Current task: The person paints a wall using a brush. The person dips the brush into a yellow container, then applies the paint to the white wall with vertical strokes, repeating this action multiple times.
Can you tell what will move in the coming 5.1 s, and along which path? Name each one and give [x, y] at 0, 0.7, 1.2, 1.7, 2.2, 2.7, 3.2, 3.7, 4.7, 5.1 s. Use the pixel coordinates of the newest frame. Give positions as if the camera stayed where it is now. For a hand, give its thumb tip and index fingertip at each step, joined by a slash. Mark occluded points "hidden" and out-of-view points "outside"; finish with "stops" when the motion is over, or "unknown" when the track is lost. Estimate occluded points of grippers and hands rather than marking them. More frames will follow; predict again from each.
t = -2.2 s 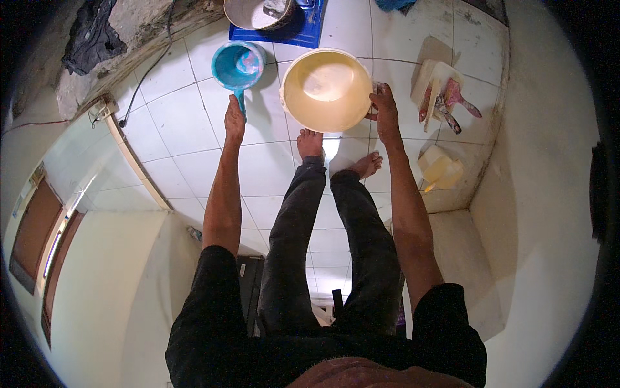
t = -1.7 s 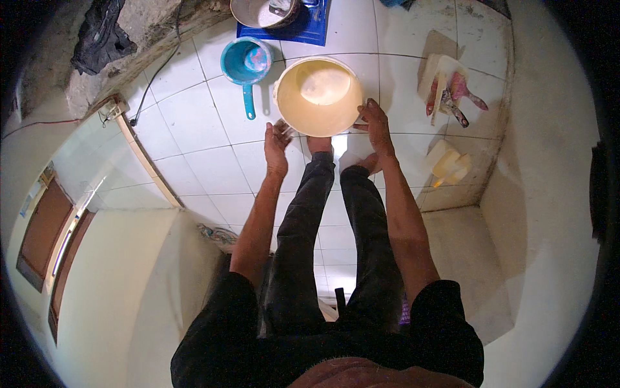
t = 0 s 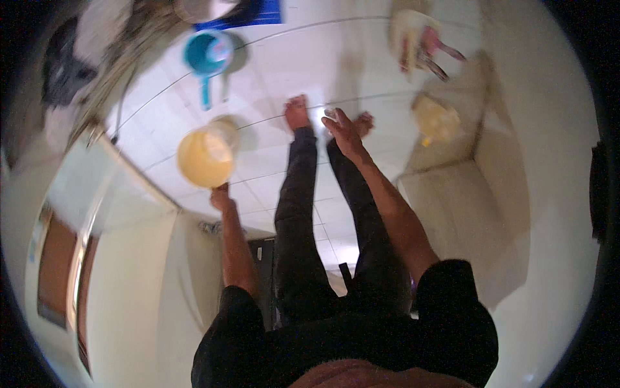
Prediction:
round cream paint bucket: [207, 155] [190, 133] stops
plastic tub of brushes and tools: [417, 41] [417, 41] [424, 48] [372, 47] [299, 74] [248, 101] [239, 107] [251, 99] stops
paintbrush with yellow-orange handle: [434, 128] [434, 128] [434, 128] [434, 128] [434, 128] [434, 128] [434, 128] [434, 128] [453, 125] [455, 117]
left hand: [226, 182]/[219, 187] [247, 158]/[250, 149] [344, 184]/[340, 172] [350, 180]/[343, 169] [346, 181]/[339, 167] [349, 180]/[340, 167] [351, 200]/[348, 189] [335, 161]/[332, 158] [425, 90]/[417, 95] [428, 93]/[426, 98]
right hand: [322, 119]/[327, 112] [423, 84]/[418, 80] [420, 71]/[425, 66] [395, 68]/[397, 63] [331, 63]/[331, 55] [279, 92]/[279, 82] [261, 114]/[267, 105] [415, 127]/[430, 129] [446, 140]/[449, 140] [445, 130]/[442, 128]

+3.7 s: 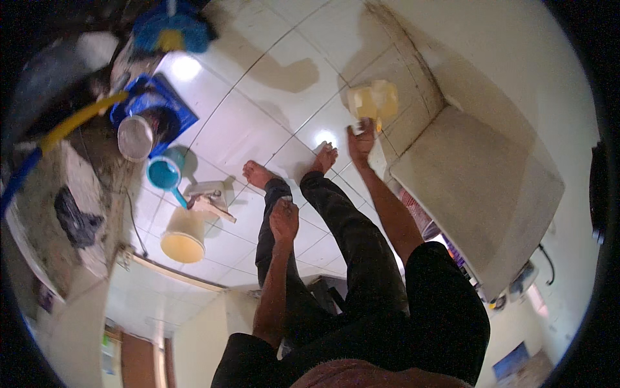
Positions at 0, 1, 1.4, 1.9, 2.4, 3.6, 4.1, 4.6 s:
yellow rectangular paint container: [373, 101] [375, 101] [374, 102] [377, 112] [465, 210] hidden hidden hidden
paintbrush with yellow-orange handle: [379, 107] [400, 96] [397, 87] [404, 98] [512, 184] hidden hidden hidden
left hand: [291, 203]/[288, 202] [337, 87]/[338, 95] [342, 87]/[348, 91] [340, 94]/[341, 93] [396, 166]/[401, 159] unknown
right hand: [346, 127]/[360, 119] [393, 113]/[398, 110] [387, 105]/[386, 104] [389, 120]/[392, 119] [478, 210]/[471, 201] unknown

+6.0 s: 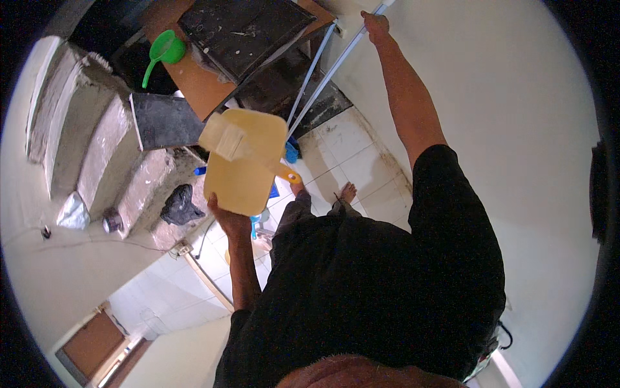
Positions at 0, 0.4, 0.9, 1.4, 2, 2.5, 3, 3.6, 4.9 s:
yellow rectangular paint container: [243, 163] [217, 161] [200, 164] [192, 165] [192, 161] [194, 162] [205, 152] [267, 114] [381, 192]
paintbrush with yellow-orange handle: [247, 151] [218, 153] [201, 154] [194, 155] [192, 150] [195, 149] [204, 143] [281, 104] [439, 232]
blue broom with long pale handle: [331, 71] [304, 68] [222, 88] [230, 81] [232, 86] [225, 82] stops
left hand: [212, 194]/[223, 176] [190, 193]/[196, 176] [173, 197]/[182, 181] [169, 198]/[179, 182] [167, 195]/[175, 179] [168, 193]/[178, 178] [180, 183]/[188, 170] [224, 127]/[245, 117] [361, 180]/[370, 174]
right hand: [356, 16]/[364, 18] [320, 7]/[327, 17] [173, 52]/[192, 46] [183, 30]/[202, 34] [184, 46]/[206, 27] [253, 34]/[272, 20] [336, 98]/[342, 97] [295, 181]/[285, 125] [413, 260]/[428, 243]

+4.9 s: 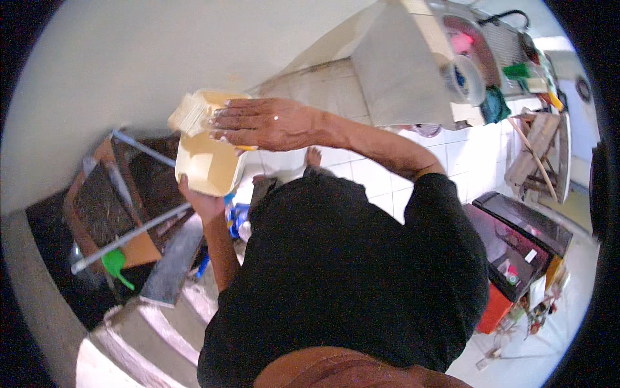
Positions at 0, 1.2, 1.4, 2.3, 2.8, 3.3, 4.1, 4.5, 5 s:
yellow rectangular paint container: [211, 148] [208, 111] [217, 107] [199, 103] [198, 106] [184, 110] [197, 111] [187, 116] [191, 113]
paintbrush with yellow-orange handle: [205, 120] [268, 43] [283, 38] [174, 80] [186, 78] [170, 86] [180, 89] [167, 90] [178, 79]
left hand: [181, 176]/[194, 155] [169, 134]/[189, 115] [174, 133]/[193, 115] [168, 132]/[184, 118] [169, 133]/[185, 118] [155, 138]/[169, 119] [160, 137]/[175, 118] [154, 143]/[168, 124] [156, 142]/[170, 127]
right hand: [243, 151]/[218, 135] [324, 48]/[298, 46] [315, 41]/[301, 42] [171, 86]/[179, 70] [183, 78]/[187, 71] [162, 101]/[176, 77] [174, 97]/[190, 73] [161, 105]/[171, 79] [174, 90]/[180, 69]

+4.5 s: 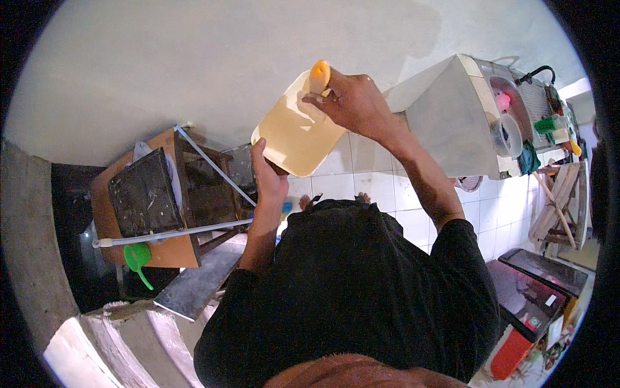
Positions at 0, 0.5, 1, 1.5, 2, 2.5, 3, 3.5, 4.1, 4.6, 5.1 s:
yellow rectangular paint container: [298, 126] [299, 125] [300, 125] [306, 130] [302, 120] [302, 118] [299, 120] [297, 124] [281, 112] [284, 111] [266, 119]
paintbrush with yellow-orange handle: [315, 89] [317, 86] [331, 80] [304, 106] [303, 130] [332, 79] [339, 79] [288, 101] [283, 115] [322, 74] outside
left hand: [260, 140]/[272, 129] [258, 141]/[270, 133] [259, 140]/[271, 133] [264, 136]/[277, 131] [261, 132]/[276, 127] [257, 134]/[269, 128] [260, 136]/[271, 131] [256, 132]/[270, 127] [244, 125]/[258, 120] [241, 124]/[257, 119] [226, 134]/[245, 123]
right hand: [308, 100]/[319, 82] [312, 94]/[320, 78] [326, 90]/[331, 75] [314, 112]/[312, 96] [301, 132]/[302, 120] [327, 80]/[336, 75] [336, 87]/[342, 78] [298, 110]/[292, 94] [282, 115]/[287, 108] [319, 76]/[330, 75] unknown

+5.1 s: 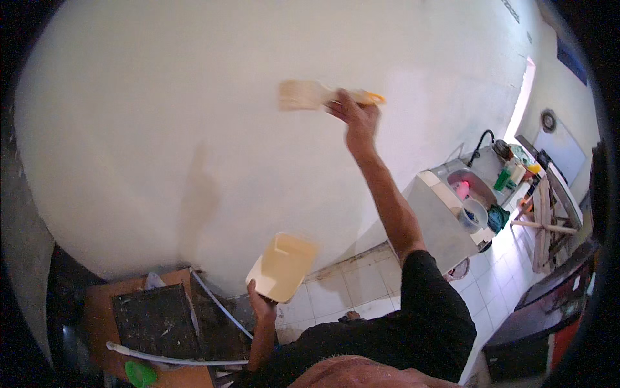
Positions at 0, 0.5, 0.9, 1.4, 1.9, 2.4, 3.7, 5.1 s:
yellow rectangular paint container: [282, 268] [260, 265] [270, 257] [281, 261] [262, 261] [269, 262] [249, 283] [269, 265]
paintbrush with yellow-orange handle: [325, 96] [350, 60] [367, 51] [431, 61] [368, 50] [334, 58] [385, 50] [274, 211]
left hand: [251, 280]/[263, 272] [236, 286]/[246, 273] [247, 279]/[253, 266] [255, 281]/[264, 268] [240, 279]/[248, 268] [246, 281]/[255, 267] [226, 302]/[235, 289] [240, 282]/[247, 270]
right hand: [342, 94]/[337, 96] [362, 60]/[358, 58] [380, 51]/[376, 51] [426, 56]/[429, 60] [381, 50]/[381, 49] [332, 57]/[336, 56] [376, 45]/[380, 50] [271, 215]/[280, 211]

